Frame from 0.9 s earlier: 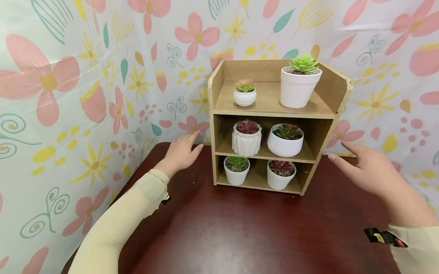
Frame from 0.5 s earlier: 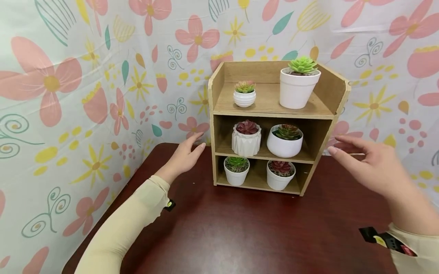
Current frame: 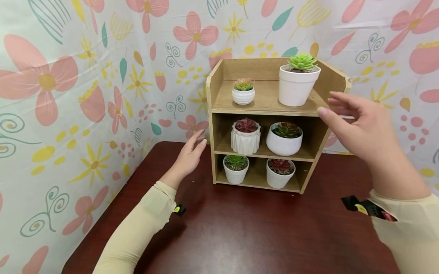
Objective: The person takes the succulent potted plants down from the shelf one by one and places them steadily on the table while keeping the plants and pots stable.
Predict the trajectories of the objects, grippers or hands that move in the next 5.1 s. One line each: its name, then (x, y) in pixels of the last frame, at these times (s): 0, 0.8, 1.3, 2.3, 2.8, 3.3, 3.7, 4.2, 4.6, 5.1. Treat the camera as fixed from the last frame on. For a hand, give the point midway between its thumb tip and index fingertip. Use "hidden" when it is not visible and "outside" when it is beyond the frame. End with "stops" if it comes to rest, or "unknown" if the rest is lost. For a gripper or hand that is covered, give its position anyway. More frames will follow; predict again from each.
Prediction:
left hand: (212, 134) (215, 133) (217, 134) (220, 137) stops
right hand: (331, 104) (320, 78) (307, 76) (304, 74) (301, 77) (301, 78) (301, 78) (301, 75) stops

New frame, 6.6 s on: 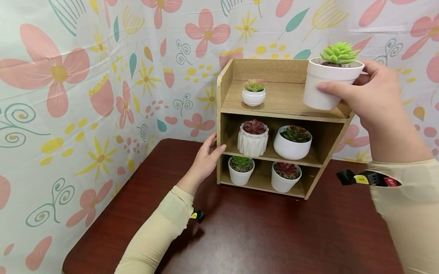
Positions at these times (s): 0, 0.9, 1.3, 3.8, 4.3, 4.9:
bright green succulent in tall white pot: (331, 78) (349, 73) (364, 74) (407, 111) (400, 120) (392, 132)
right hand: (334, 79) (353, 76) (371, 73) (413, 106) (399, 117) (394, 130)

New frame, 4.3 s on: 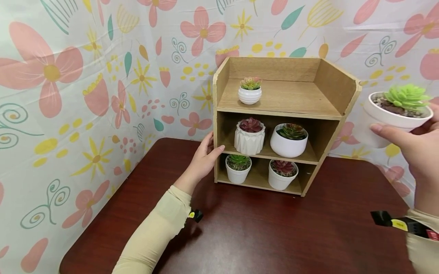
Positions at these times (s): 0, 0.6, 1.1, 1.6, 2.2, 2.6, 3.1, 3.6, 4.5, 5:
bright green succulent in tall white pot: (394, 116) (386, 129) (381, 139) (377, 148) (376, 150) (378, 151) (370, 153) (361, 156) (347, 164) (342, 168)
right hand: (393, 114) (388, 127) (384, 138) (381, 147) (381, 148) (381, 149) (373, 151) (365, 155) (354, 163) (348, 167)

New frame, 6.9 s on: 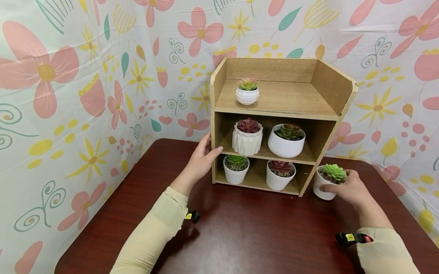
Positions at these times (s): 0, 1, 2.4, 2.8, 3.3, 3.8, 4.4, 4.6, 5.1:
right hand: (333, 182) (339, 182) (349, 166) (351, 161) (347, 158) (339, 154) (333, 144) stops

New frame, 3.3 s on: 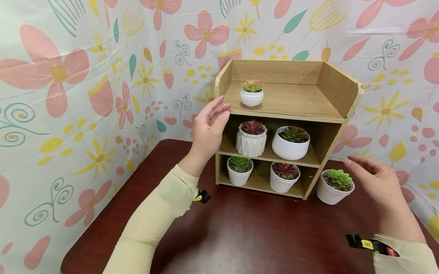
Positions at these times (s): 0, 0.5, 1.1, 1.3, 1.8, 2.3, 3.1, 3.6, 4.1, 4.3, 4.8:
pink-green succulent in small ribbed white pot: (252, 94) (252, 94) (252, 94) (252, 94) (252, 94) (252, 94) (254, 93) (256, 90) (258, 88) stops
left hand: (233, 105) (248, 88) (258, 82) (261, 84) (269, 92) (270, 92) (266, 98) (267, 95) (271, 92) stops
right hand: (353, 161) (344, 156) (338, 146) (340, 144) (341, 144) (339, 144) (336, 142) stops

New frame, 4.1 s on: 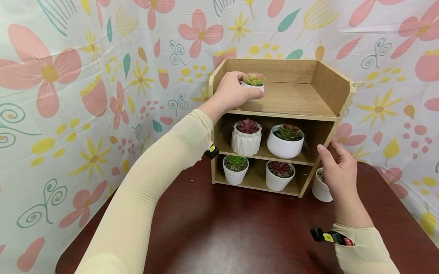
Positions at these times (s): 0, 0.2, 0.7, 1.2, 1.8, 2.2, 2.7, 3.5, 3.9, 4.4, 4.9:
pink-green succulent in small ribbed white pot: (252, 87) (254, 87) (254, 87) (251, 95) (245, 106) (238, 115) (235, 124) (226, 133) (221, 134) (214, 136) (206, 137)
left hand: (265, 90) (266, 91) (265, 92) (263, 101) (258, 110) (251, 120) (249, 128) (241, 135) (235, 137) (229, 138) (221, 137)

